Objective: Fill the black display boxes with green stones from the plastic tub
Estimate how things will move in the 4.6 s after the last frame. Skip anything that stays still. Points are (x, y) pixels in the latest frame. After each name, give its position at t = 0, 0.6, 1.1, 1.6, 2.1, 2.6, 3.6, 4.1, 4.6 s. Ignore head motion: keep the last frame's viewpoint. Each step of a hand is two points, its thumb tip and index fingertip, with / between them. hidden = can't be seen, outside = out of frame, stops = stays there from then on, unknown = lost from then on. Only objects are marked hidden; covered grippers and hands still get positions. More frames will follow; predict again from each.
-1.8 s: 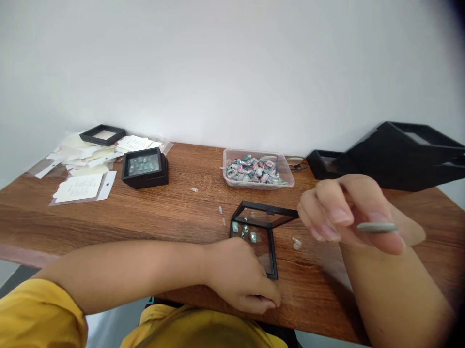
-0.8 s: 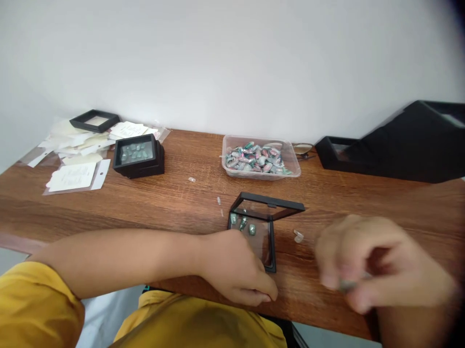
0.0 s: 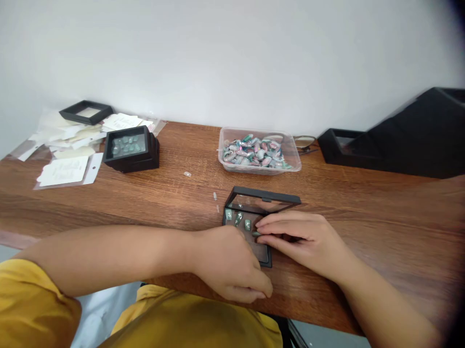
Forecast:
slim pale green stone: (256, 234) hidden hidden (259, 226) (258, 225) (254, 224) stops
left hand: (259, 296)/(263, 292) (261, 296)/(263, 293) (261, 296)/(261, 291) (262, 297)/(263, 293) (261, 296)/(264, 292) (262, 296)/(265, 292) (259, 301)/(263, 295) (258, 303)/(261, 294) (278, 176)/(287, 187)
right hand: (263, 236)/(259, 234) (269, 234)/(253, 228) (263, 238)/(254, 235) (264, 233)/(259, 224) (259, 230)/(253, 221) (258, 230)/(251, 217) (286, 170)/(287, 169) (297, 148)/(300, 151) (281, 170)/(283, 172)

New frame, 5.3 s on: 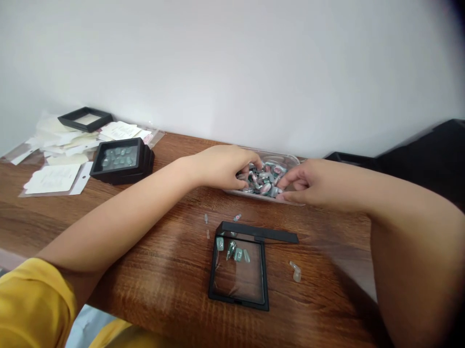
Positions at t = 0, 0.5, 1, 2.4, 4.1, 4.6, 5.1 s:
clear plastic tub of stones: (265, 178) (257, 200) stops
green oval stone: hidden hidden hidden (248, 169) (336, 194) hidden outside
left hand: (244, 183)/(260, 170) (255, 199)/(256, 185) (241, 177)/(265, 171) (249, 173)/(243, 169) (342, 219)/(324, 211) unknown
right hand: (277, 198)/(284, 202) (283, 218)/(296, 211) (277, 204)/(291, 197) (314, 198)/(308, 180) unknown

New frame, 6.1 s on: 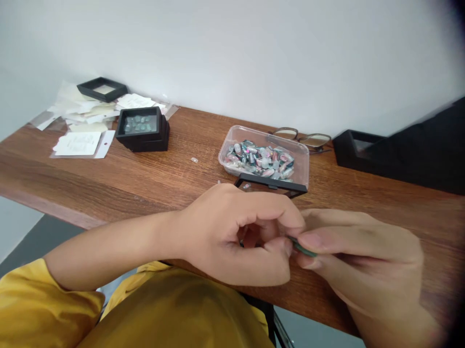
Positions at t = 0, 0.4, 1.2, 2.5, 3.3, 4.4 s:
green oval stone: (303, 248) (322, 252) hidden hidden hidden hidden
left hand: (281, 250)/(290, 251) (319, 261)/(313, 252) (290, 184)/(298, 186) (261, 188)/(255, 178) (261, 191)/(255, 181) (258, 188)/(251, 182)
right hand: (289, 261)/(299, 242) (297, 259)/(314, 251) unknown

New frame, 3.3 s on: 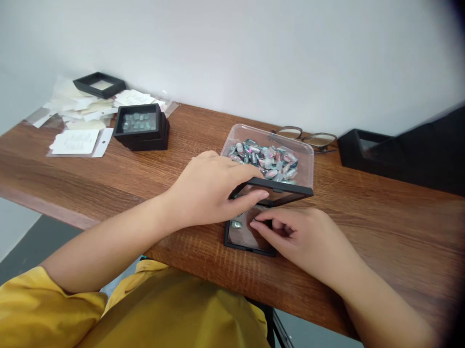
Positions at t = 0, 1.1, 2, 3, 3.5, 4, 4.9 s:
right hand: (256, 222)/(256, 225) (248, 218)/(259, 227) (272, 205)/(277, 217) (272, 214)/(272, 213) (273, 214)/(262, 214) (296, 202)/(307, 200) (290, 207)/(285, 206)

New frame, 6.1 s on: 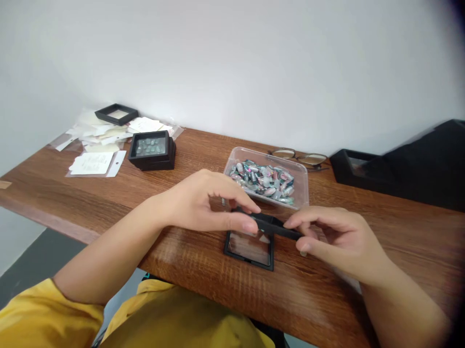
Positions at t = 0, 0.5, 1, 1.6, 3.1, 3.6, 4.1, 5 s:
green stone: hidden hidden hidden (256, 153) (289, 145) (299, 154) (247, 263) (239, 252)
left hand: (254, 223)/(257, 213) (233, 166)/(235, 167) unknown
right hand: (288, 238)/(288, 230) (315, 207)/(299, 221) (304, 214)/(294, 221) (297, 216)/(289, 224) (297, 220)/(288, 224) unknown

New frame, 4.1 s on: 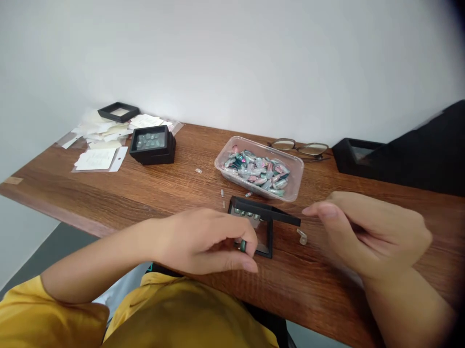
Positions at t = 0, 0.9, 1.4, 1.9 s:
green stone: (242, 246) (234, 236) (244, 239) hidden
left hand: (255, 271)/(245, 260) (249, 254)/(242, 243) (245, 250)/(256, 243) (238, 232)/(240, 232)

